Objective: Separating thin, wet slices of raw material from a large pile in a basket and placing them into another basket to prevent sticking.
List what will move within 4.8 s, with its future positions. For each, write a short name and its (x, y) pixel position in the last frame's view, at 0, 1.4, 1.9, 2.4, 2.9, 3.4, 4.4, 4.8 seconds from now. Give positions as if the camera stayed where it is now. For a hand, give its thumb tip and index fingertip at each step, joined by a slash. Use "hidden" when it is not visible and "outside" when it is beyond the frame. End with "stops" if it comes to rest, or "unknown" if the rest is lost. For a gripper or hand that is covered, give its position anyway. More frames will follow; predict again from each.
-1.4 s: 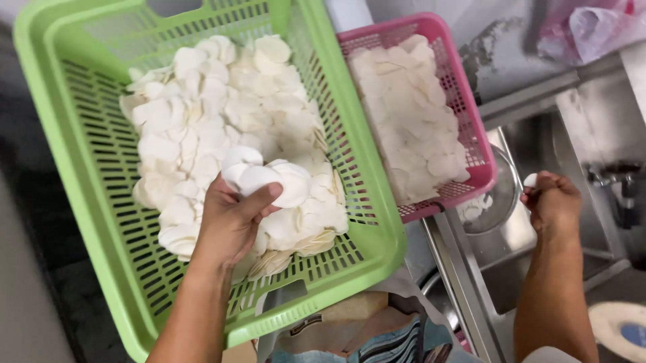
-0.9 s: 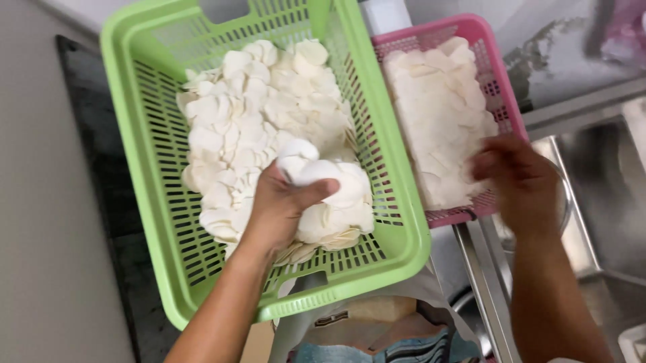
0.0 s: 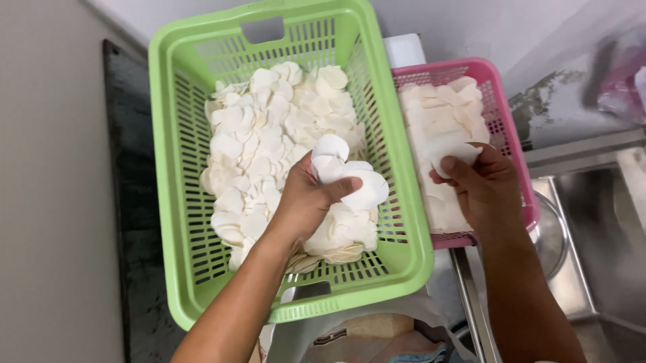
bunch of thin white slices: (348, 173) (363, 166) (362, 168) (360, 168) (357, 169) (371, 171) (404, 160) (423, 158)
thin white slice: hidden hidden hidden hidden hidden hidden (479, 186) (461, 175)
left hand: (366, 184)/(351, 162) (385, 167)/(366, 155) (389, 169)/(366, 159) (385, 168)/(364, 158) (382, 170)/(362, 159) (384, 177)/(373, 156) (415, 168)/(408, 155) (434, 163)/(437, 161)
right hand: (443, 162)/(451, 153) (458, 178)/(471, 163) (459, 174)/(457, 169) (451, 167)/(453, 173) (459, 172)/(454, 162) (555, 208)/(575, 203) (463, 179)/(477, 174) (461, 185)/(471, 168)

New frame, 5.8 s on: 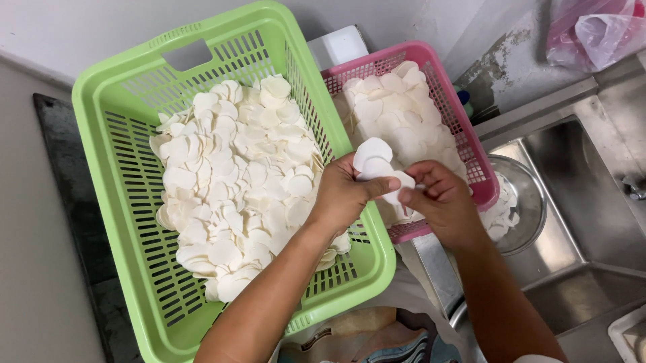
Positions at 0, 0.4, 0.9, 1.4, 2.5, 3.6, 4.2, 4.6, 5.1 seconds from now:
bunch of thin white slices: hidden hidden hidden hidden (174, 153) (205, 138) (367, 156) (364, 145) (356, 150)
thin white slice: hidden (424, 169) (464, 173) (480, 180) hidden hidden hidden hidden hidden
few thin white slices: hidden hidden hidden hidden hidden hidden (400, 150) (432, 141) (424, 132)
left hand: (396, 179)/(386, 166) (393, 164)/(388, 160) (393, 171)/(398, 145) (319, 172)/(314, 155) (189, 172)/(175, 152) (203, 141)/(197, 116) (380, 166)/(365, 130) (377, 154)/(358, 121) (369, 154)/(346, 127)
right hand: (402, 191)/(408, 174) (418, 172)/(417, 176) (452, 171)/(462, 147) (490, 184)/(493, 162) (520, 194)/(522, 186) (474, 200)/(473, 182) (402, 150)/(398, 146) (434, 136)/(436, 136) (436, 130)/(435, 145)

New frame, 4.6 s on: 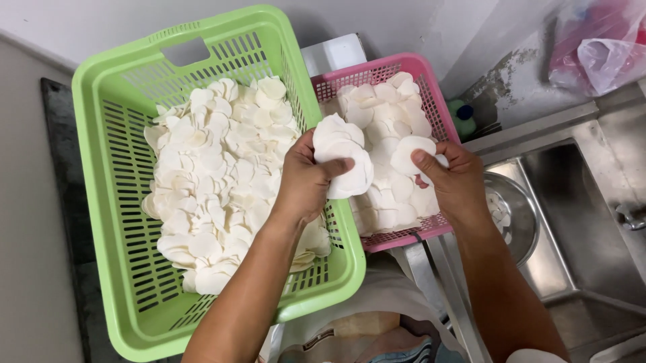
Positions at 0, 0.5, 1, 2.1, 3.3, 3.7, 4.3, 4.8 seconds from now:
bunch of thin white slices: (343, 154) (334, 158) (321, 179) (375, 172) (378, 154) (387, 160) (400, 164) (409, 171)
few thin white slices: (414, 155) (412, 146) (401, 164) hidden hidden hidden hidden hidden
left hand: (354, 164)/(340, 129) (346, 163)/(327, 135) (332, 185)/(314, 155) (385, 167)/(366, 150) (390, 147)/(372, 132) (410, 160)/(387, 141) (414, 168)/(403, 149) (411, 177)/(405, 158)
right hand: (415, 151)/(419, 150) (423, 145)/(422, 159) (404, 168)/(415, 170) (419, 183)/(422, 168) (426, 168)/(434, 162) (416, 177)/(418, 152) (442, 178)/(443, 165) (428, 166)/(427, 167)

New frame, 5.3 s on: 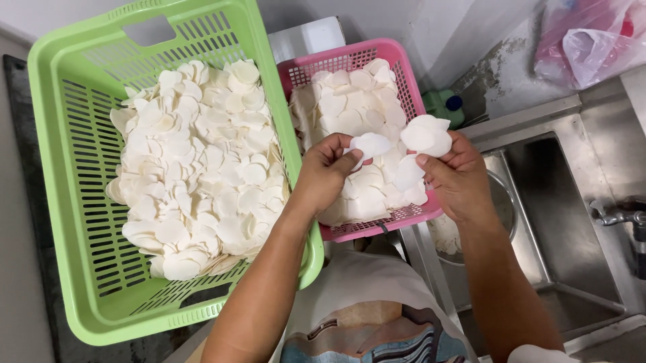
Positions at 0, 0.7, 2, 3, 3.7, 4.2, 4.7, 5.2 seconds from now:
bunch of thin white slices: (369, 147) (352, 158) hidden hidden hidden hidden hidden hidden
few thin white slices: (426, 136) (415, 150) (376, 148) hidden hidden hidden hidden hidden
left hand: (358, 153)/(362, 148) (351, 154)/(345, 137) (340, 156)/(340, 126) (335, 158)/(345, 132) (216, 192)/(212, 172) (253, 198)/(245, 185) (294, 196)/(288, 175) (265, 161)/(267, 149)
right hand: (417, 158)/(429, 140) (412, 152)/(414, 152) (374, 152)/(373, 142) (386, 186)/(384, 164) (367, 172)/(377, 151) (369, 178)/(393, 188) (389, 183)/(404, 170) (380, 186)/(380, 173)

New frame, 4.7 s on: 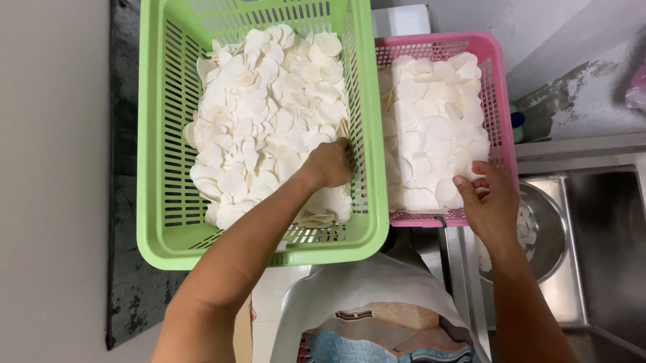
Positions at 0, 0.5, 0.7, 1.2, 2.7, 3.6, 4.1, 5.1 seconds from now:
bunch of thin white slices: hidden (357, 126) (416, 143) (438, 142) (414, 130) (425, 144) (433, 141) hidden
left hand: (350, 174)/(347, 154) (352, 126)/(353, 116) (416, 142)/(412, 136) (439, 150)/(433, 128) (417, 133)/(411, 117) (427, 151)/(422, 131) (438, 161)/(433, 140) (434, 182)/(441, 133)
right hand: (459, 177)/(475, 167) (454, 176)/(456, 163) (427, 163)/(447, 125) (465, 134)/(465, 135) (463, 150)/(468, 145) (457, 161)/(466, 139) (444, 157)/(451, 139) (439, 190)/(444, 162)

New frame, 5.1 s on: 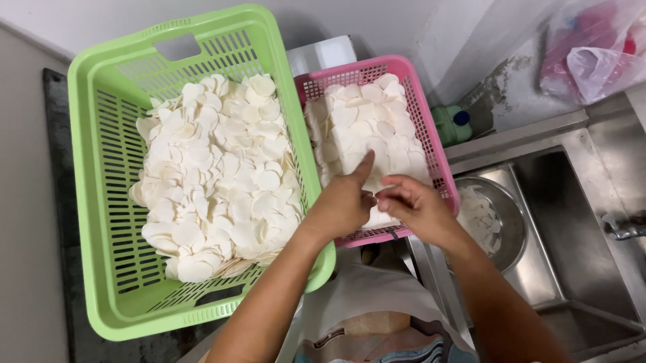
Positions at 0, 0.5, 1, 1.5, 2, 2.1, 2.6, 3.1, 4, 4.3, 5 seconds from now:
bunch of thin white slices: hidden hidden hidden hidden hidden hidden (253, 168) (345, 171) (360, 180) (363, 184) (380, 189)
small white slice scrap: hidden hidden hidden hidden hidden hidden hidden hidden hidden (403, 161) (516, 212)
left hand: (371, 201)/(370, 154) (254, 173)/(250, 149) (278, 191)/(279, 171) (288, 198)/(282, 172) (280, 205)/(275, 174) (278, 208)/(273, 179) (254, 174)/(251, 165) (351, 172)/(351, 150) (356, 186)/(363, 161) (355, 188)/(367, 160) (379, 195)/(382, 172)
right hand: (382, 206)/(383, 179) (394, 202)/(398, 185) (393, 203)/(399, 184) (394, 206)/(400, 184) (394, 206)/(399, 184) (394, 205)/(399, 184) (394, 201)/(397, 179) (401, 157)/(398, 147) (382, 175)/(390, 151) (393, 162)/(397, 155) (490, 208)/(497, 203)

